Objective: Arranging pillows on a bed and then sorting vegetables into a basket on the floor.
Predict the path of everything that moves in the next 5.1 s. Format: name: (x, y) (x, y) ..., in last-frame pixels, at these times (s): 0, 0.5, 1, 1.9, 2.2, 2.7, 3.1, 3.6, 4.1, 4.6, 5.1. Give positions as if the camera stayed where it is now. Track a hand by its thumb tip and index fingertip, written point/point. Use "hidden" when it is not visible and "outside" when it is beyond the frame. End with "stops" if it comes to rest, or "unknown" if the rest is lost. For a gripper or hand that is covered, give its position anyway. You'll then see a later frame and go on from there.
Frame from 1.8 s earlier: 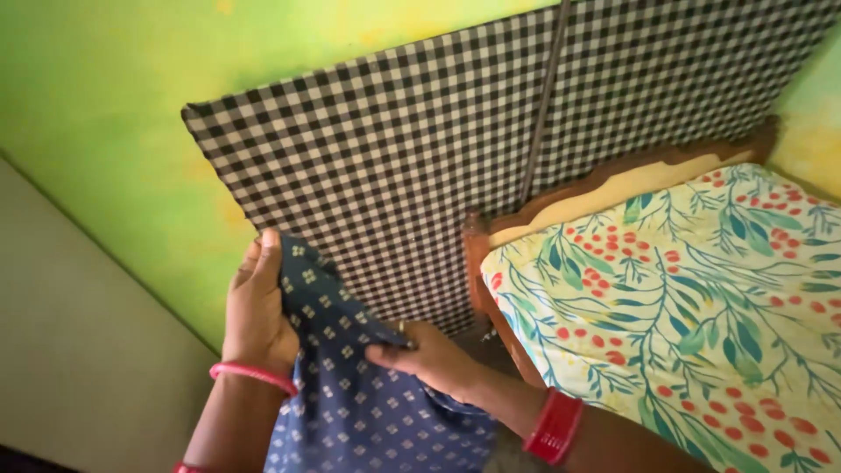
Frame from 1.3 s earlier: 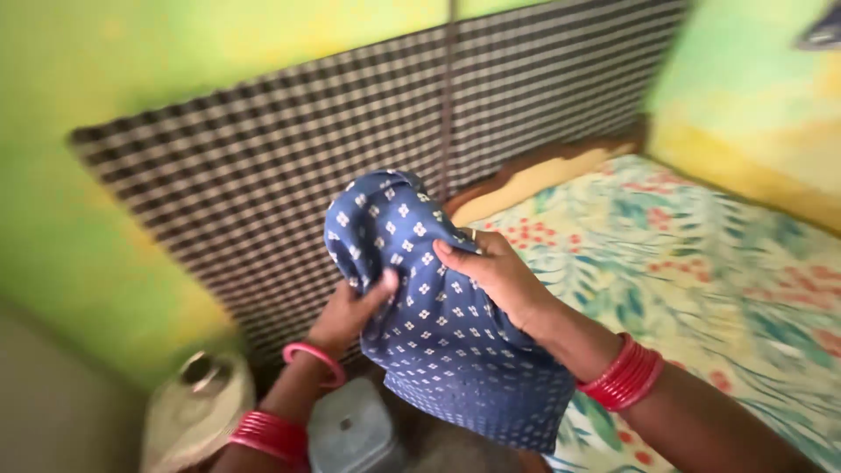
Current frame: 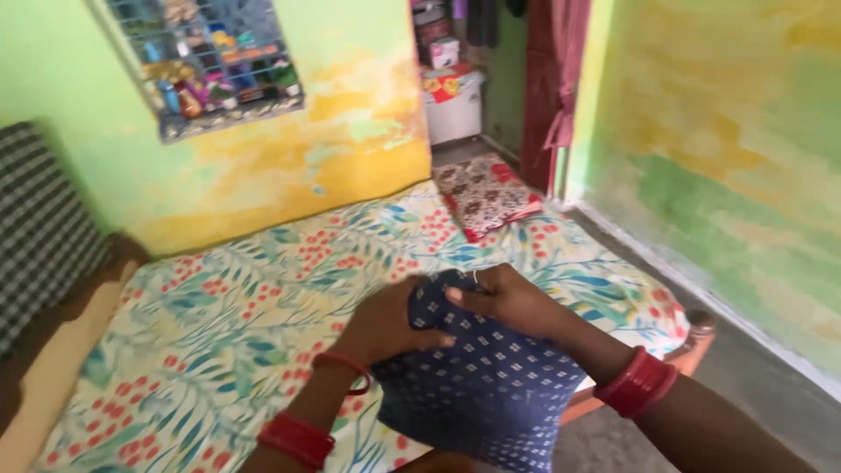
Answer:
navy blue patterned pillow: (476, 378) (745, 372) (784, 296) outside (803, 80) (692, 100) (654, 114) (637, 179) (602, 242) (575, 254) (578, 247)
left hand: (449, 342)/(428, 274) (759, 244)/(713, 265) outside/(816, 208) (738, 143)/(742, 152) (695, 132)/(693, 146) (605, 116)/(593, 131) (614, 134)/(602, 164) (656, 230)/(647, 259) unknown
right hand: (452, 295)/(470, 313) (742, 324)/(740, 261) (799, 250)/(814, 270) outside outside (753, 25)/(735, 48) (646, 56)/(631, 78) (588, 134)/(586, 148) (554, 197)/(559, 208) (535, 225)/(519, 223) (536, 206)/(533, 207)

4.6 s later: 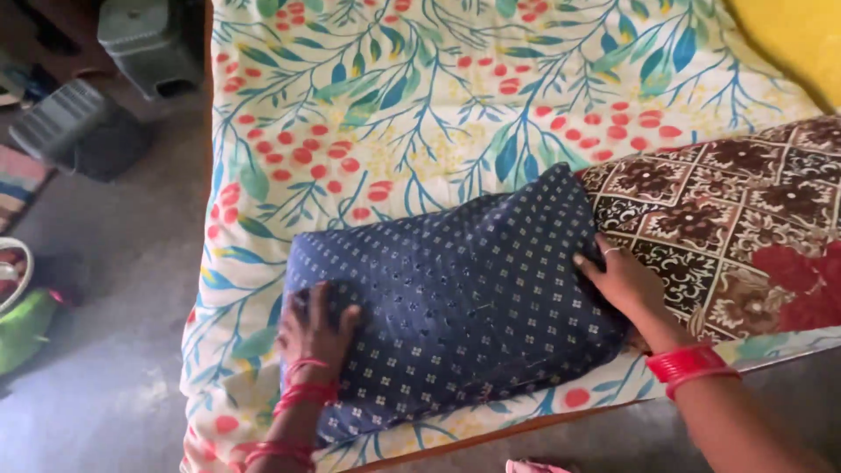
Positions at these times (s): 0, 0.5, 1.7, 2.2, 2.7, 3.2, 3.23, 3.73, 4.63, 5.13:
navy blue patterned pillow: (449, 305) (456, 310) (482, 335) (452, 303) (433, 324) (432, 288) (433, 288) (452, 312) (442, 296) (461, 298)
left hand: (357, 319)/(318, 287) (325, 286)/(300, 255) (396, 255)/(386, 231) (353, 273)/(328, 249) (499, 283)/(516, 269) (544, 235)/(546, 228) (542, 233)/(542, 229) (545, 207)/(525, 207) (522, 195)/(495, 188) (537, 189)/(493, 189)
right hand: (573, 262)/(596, 238) (599, 242)/(597, 234) (487, 245)/(484, 227) (562, 237)/(589, 227) (533, 284)/(545, 252) (547, 290)/(582, 270) (547, 290)/(586, 273) (583, 293)/(599, 306) (586, 341)/(585, 315) (577, 354)/(590, 319)

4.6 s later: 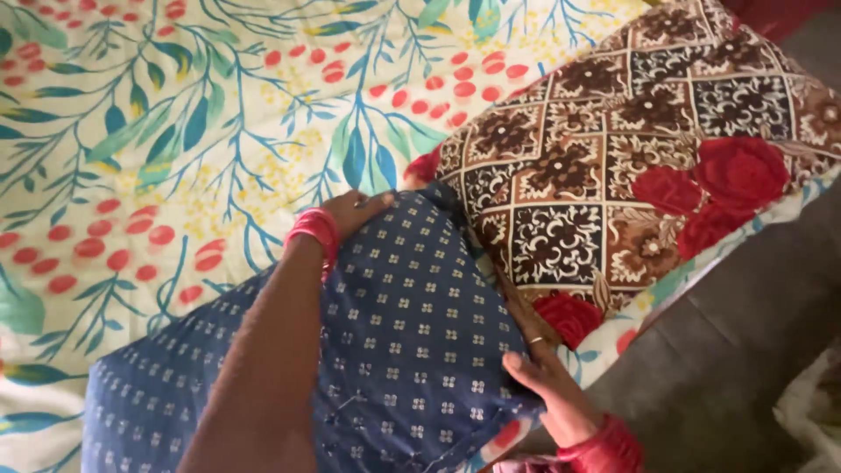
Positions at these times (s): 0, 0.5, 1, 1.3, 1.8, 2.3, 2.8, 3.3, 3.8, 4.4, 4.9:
navy blue patterned pillow: (328, 368) (352, 361) (338, 354) (303, 384) (321, 364) (289, 404) stops
left hand: (394, 202)/(368, 199) (407, 190)/(365, 202) (388, 199)/(361, 176) (335, 239)/(320, 209) (121, 331)/(100, 361) (144, 329)/(138, 314) (263, 378)/(229, 350) outside (240, 458)/(169, 415) unknown
right hand: (501, 369)/(499, 323) (500, 381)/(504, 327) (501, 333)/(502, 297) (433, 291)/(432, 241) (390, 169)/(410, 148) (361, 197)/(356, 193) (359, 296)/(348, 266) (416, 322)/(401, 269) (420, 314)/(409, 261) outside/(31, 382) outside

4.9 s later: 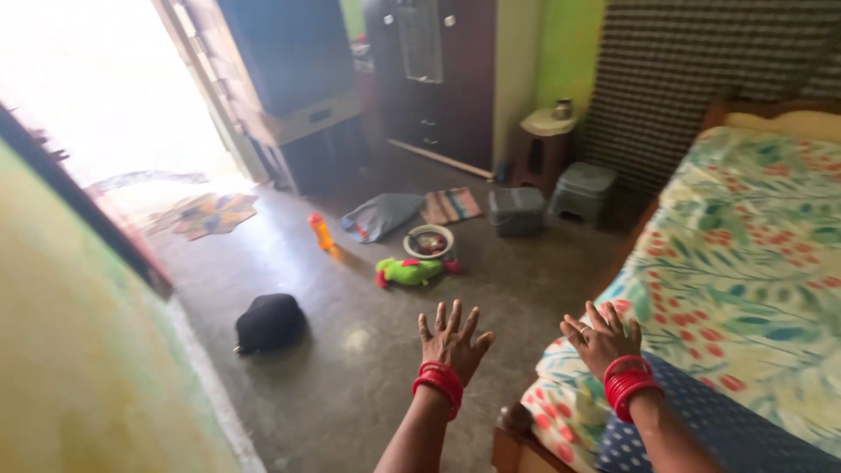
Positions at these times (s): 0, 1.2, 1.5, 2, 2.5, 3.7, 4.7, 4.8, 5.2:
left hand: (491, 333)/(473, 306) (329, 195)/(321, 188) (313, 173)/(308, 166) (312, 142)/(307, 136) (315, 132)/(312, 127) (357, 195)/(358, 188) (374, 207)/(374, 200) (371, 209)/(372, 203) (372, 231)/(374, 218)
right hand: (563, 331)/(569, 317) (364, 188)/(369, 184) (365, 183)/(372, 180) (355, 153)/(361, 152) (343, 133)/(350, 133) (375, 187)/(380, 184) (378, 228)/(382, 224) (373, 236)/(375, 228) (393, 251)/(391, 252)

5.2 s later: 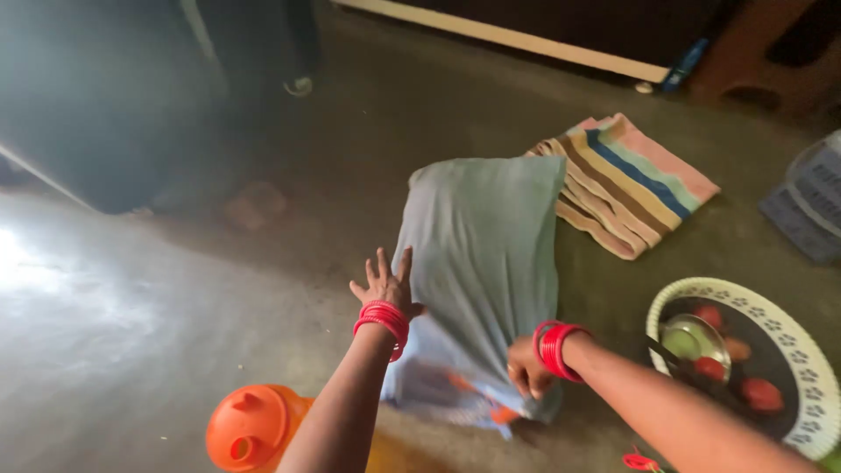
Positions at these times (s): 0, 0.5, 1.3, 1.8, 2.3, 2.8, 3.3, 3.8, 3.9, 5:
orange pillow in light blue pillowcase: (478, 282) (497, 381) (473, 145) (448, 162) (449, 192) (416, 300) (424, 265) (407, 248) (410, 258) (399, 135)
left hand: (423, 319)/(412, 262) (398, 342)/(382, 341) outside (251, 1)/outside outside (425, 396)/(420, 333) (386, 266)/(382, 268) (290, 222)/(280, 208) (288, 247)/(278, 233) outside
right hand: (536, 389)/(524, 389) (500, 299)/(529, 271) (739, 49)/(660, 34) outside/(693, 20) outside (500, 359)/(505, 315) (531, 209)/(530, 192) (545, 43)/(549, 15) (537, 51)/(541, 23) outside

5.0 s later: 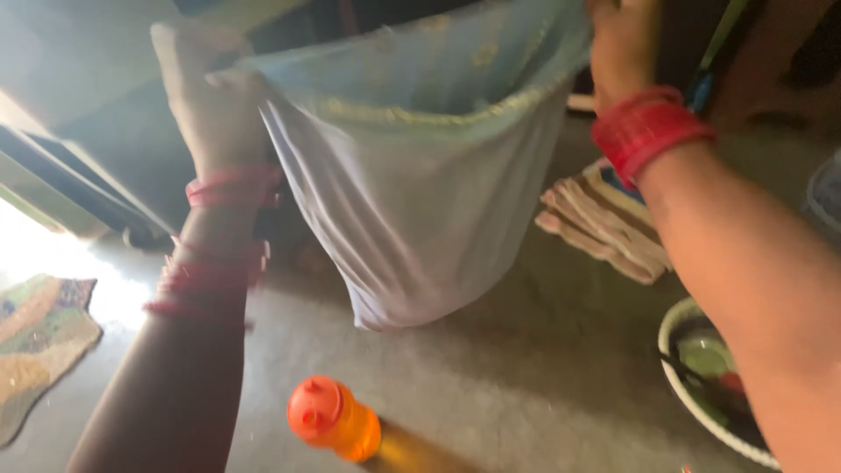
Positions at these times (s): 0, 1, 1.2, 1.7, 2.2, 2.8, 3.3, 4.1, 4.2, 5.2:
orange pillow in light blue pillowcase: (414, 177) (514, 386) (490, 389) (496, 372) (497, 379) (477, 343) (486, 347) (434, 148) (426, 139) hidden
left hand: (251, 84)/(230, 70) (398, 264)/(382, 257) (405, 337)/(371, 344) (407, 309)/(400, 314) (395, 331)/(375, 338) (406, 301)/(398, 303) (412, 306)/(422, 312) (358, 133)/(405, 137) (337, 111)/(399, 123) unknown
right hand: (576, 16)/(577, 1) (494, 278)/(501, 256) (502, 332)/(510, 309) (524, 290)/(529, 287) (520, 307)/(540, 306) (507, 283)/(520, 283) (516, 300)/(538, 300) (546, 164)/(533, 162) (553, 154)/(538, 157) unknown

